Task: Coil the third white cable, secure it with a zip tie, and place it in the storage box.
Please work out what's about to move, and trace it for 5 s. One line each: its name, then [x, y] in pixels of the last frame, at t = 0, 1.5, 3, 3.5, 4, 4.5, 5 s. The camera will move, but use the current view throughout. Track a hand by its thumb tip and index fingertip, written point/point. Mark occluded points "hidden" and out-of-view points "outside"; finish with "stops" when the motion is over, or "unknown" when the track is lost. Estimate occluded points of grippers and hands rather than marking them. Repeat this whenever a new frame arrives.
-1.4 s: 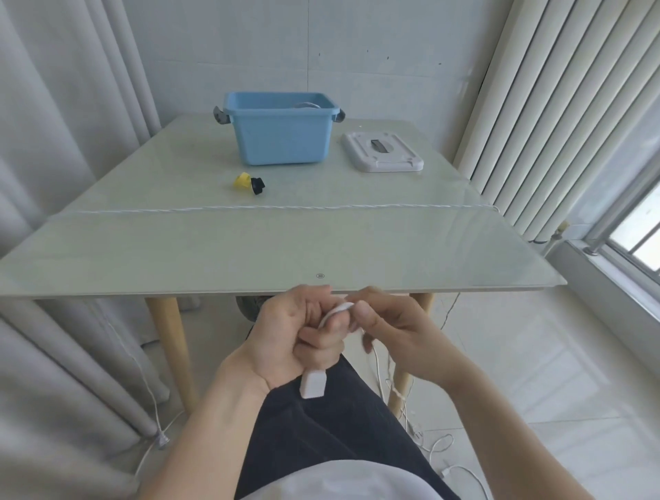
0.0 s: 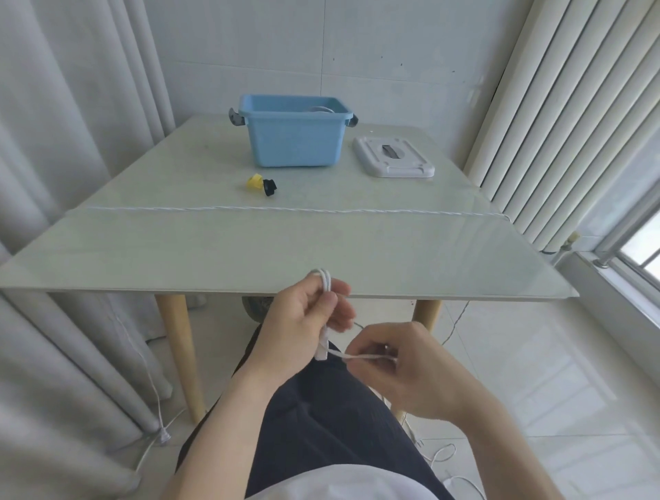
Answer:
white power cable with plug: [325, 330] [295, 294] [338, 346] [351, 334] [314, 320] [292, 280] [341, 291]
left hand: [326, 293]/[344, 296] [238, 252]/[274, 251] [339, 306]/[327, 343] [342, 303]/[351, 313] [290, 277]/[285, 304] [234, 256]/[265, 263] [347, 288]/[361, 314]
right hand: [352, 359]/[352, 368] [353, 357]/[348, 370] [348, 305]/[344, 352] [356, 292]/[351, 321] [372, 326]/[367, 331] [357, 357]/[356, 358] [345, 347]/[335, 359]

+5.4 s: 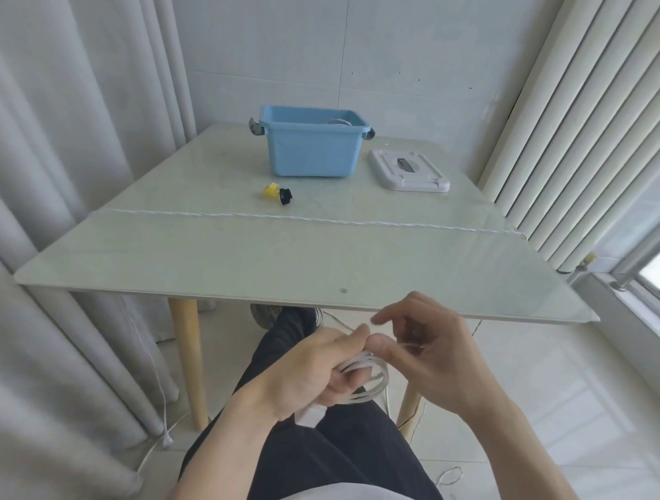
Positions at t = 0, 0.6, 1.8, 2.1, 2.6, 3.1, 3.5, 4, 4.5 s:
white power cable with plug: [363, 375] [369, 335] [266, 271] [293, 267] [368, 336] [347, 326] [344, 319] [284, 277] [330, 306]
left hand: [370, 321]/[353, 382] [364, 305]/[377, 336] [234, 257]/[241, 259] [306, 270]/[319, 269] [356, 298]/[348, 340] [348, 301]/[375, 325] [321, 276]/[324, 312] [245, 263]/[267, 256] [335, 310]/[348, 328]
right hand: [369, 333]/[375, 325] [388, 300]/[376, 311] [375, 341]/[379, 349] [354, 389]/[345, 385] [377, 300]/[354, 321] [374, 285]/[363, 322] [358, 306]/[349, 307] [377, 324]/[375, 334] [345, 349]/[335, 356]

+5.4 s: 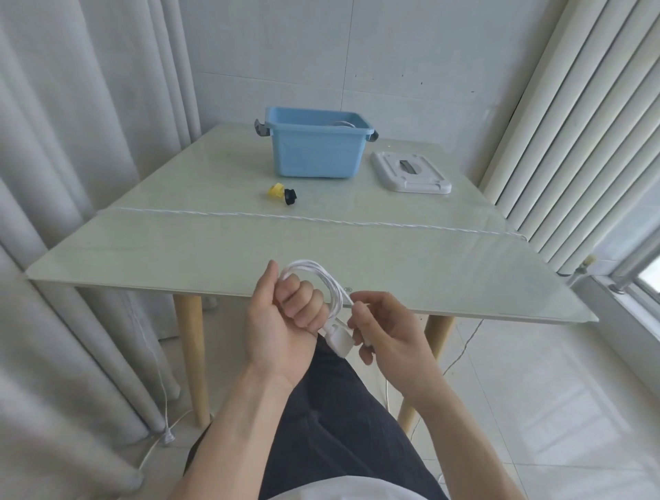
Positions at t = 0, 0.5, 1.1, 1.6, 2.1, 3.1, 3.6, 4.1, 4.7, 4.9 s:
white power cable with plug: [324, 289] [326, 292] [334, 274] [385, 272] [369, 260] [341, 185] [275, 140] [300, 148] [345, 164] [339, 164]
black cable tie strap: [291, 196] [291, 196] [291, 196] [291, 196] [291, 196] [291, 196] [291, 196] [321, 170] [350, 188] [348, 192]
left hand: [281, 263]/[279, 303] [300, 261]/[319, 281] [359, 280]/[360, 299] [390, 230]/[378, 284] [373, 198]/[378, 245] [354, 158]/[341, 181] [260, 117]/[265, 142] [290, 126]/[300, 149] [345, 160]/[344, 176] [342, 165]/[339, 174]
right hand: [356, 305]/[351, 302] [342, 314]/[333, 308] [346, 320]/[359, 307] [373, 264]/[380, 257] [362, 219]/[363, 237] [346, 161]/[338, 159] [294, 164]/[302, 169] [324, 166]/[322, 164] [346, 167]/[356, 180] [343, 171]/[343, 181]

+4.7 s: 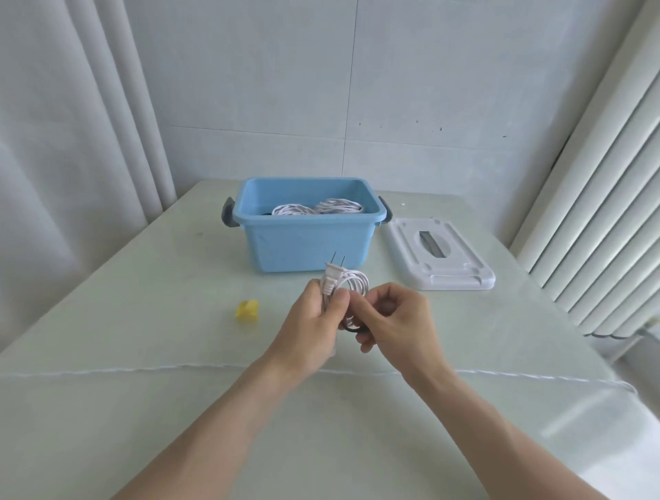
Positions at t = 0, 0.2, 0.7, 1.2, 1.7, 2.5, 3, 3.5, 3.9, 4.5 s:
white power cable with plug: [345, 288] [336, 289] [319, 282] [337, 291] [353, 304] [345, 320] [342, 316] [352, 306] [356, 300] [338, 293]
black cable tie strap: [354, 324] [350, 330] [339, 311] [345, 323] [358, 331] [336, 321] [351, 321] [345, 314] [348, 321] [330, 298]
left hand: [344, 288]/[344, 299] [340, 295]/[336, 300] [316, 282]/[315, 290] [331, 291]/[331, 299] [347, 306]/[344, 322] [360, 330]/[361, 310] [351, 324]/[352, 295] [341, 307]/[356, 281] [344, 293]/[357, 284] [323, 289]/[331, 304]
right hand: [347, 293]/[362, 311] [342, 301]/[342, 311] [349, 333]/[336, 320] [343, 314]/[333, 316] [348, 320]/[348, 336] [349, 352]/[326, 329] [344, 322]/[343, 318] [340, 314]/[341, 313] [343, 303]/[341, 314] [334, 315]/[327, 327]

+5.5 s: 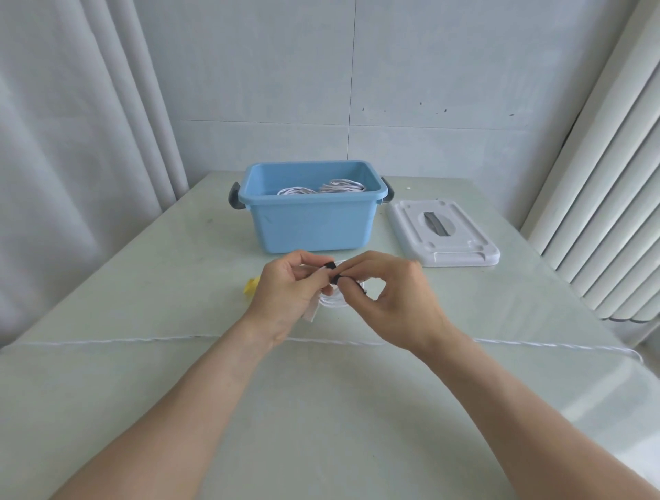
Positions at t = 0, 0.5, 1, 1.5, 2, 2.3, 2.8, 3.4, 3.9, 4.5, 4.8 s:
white power cable with plug: [334, 290] [347, 305] [352, 308] [355, 305] [348, 292] [352, 279] [357, 281] [359, 279] [360, 289] [362, 303] [358, 313]
black cable tie strap: [334, 274] [347, 285] [346, 276] [347, 273] [331, 259] [332, 260] [341, 277] [345, 275] [354, 288] [346, 281] [346, 280]
left hand: [329, 274]/[332, 268] [344, 290]/[348, 287] [343, 282]/[350, 285] [350, 275]/[348, 287] [333, 254]/[331, 274] [347, 261]/[341, 272] [346, 269]/[346, 277] [346, 264]/[342, 274] [343, 259]/[343, 297] [343, 267]/[351, 302] [344, 268]/[349, 306]
right hand: [348, 279]/[335, 286] [354, 270]/[344, 281] [354, 264]/[346, 268] [353, 260]/[346, 267] [345, 269]/[344, 269] [356, 274]/[348, 264] [357, 274]/[346, 266] [359, 272]/[349, 264] [352, 272]/[345, 265] [352, 280]/[354, 279] [352, 277]/[355, 279]

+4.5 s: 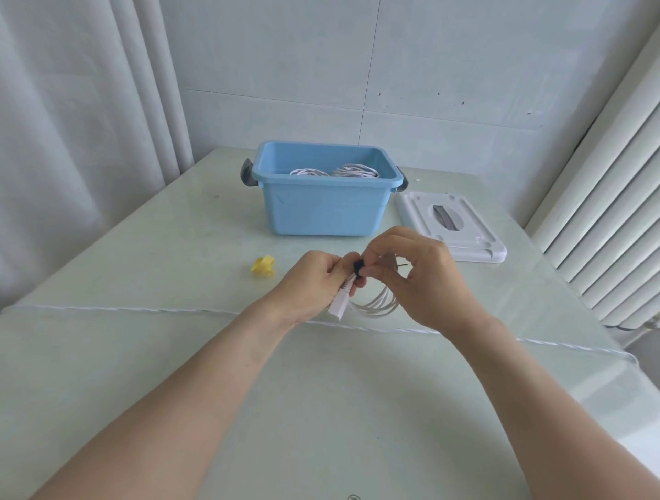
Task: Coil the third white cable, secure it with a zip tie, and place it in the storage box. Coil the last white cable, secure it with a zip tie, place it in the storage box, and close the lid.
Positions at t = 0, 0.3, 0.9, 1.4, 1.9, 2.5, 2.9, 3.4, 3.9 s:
white power cable with plug: [373, 291] [369, 300] [372, 288] [373, 289] [357, 278] [325, 117] [334, 160] [325, 163] [325, 163]
black cable tie strap: [359, 267] [359, 266] [360, 262] [364, 283] [352, 284] [329, 138] [320, 156] [322, 161] [322, 161]
long twisted white cable: [336, 325] [336, 325] [336, 325] [336, 325] [336, 325] [336, 325] [336, 325] [329, 317] [304, 297]
left hand: [357, 253]/[363, 289] [358, 254]/[361, 293] [365, 254]/[375, 275] [369, 288]/[375, 299] [361, 293]/[364, 291] [316, 130]/[325, 140] [318, 153]/[315, 131] [317, 286]/[320, 286] [187, 301]/[194, 291]
right hand: [365, 267]/[368, 266] [366, 264]/[369, 266] [373, 250]/[366, 257] [379, 268]/[371, 258] [358, 270]/[360, 241] [355, 281]/[358, 277] [351, 289]/[351, 286] [335, 301]/[334, 303] [385, 288]/[391, 290]

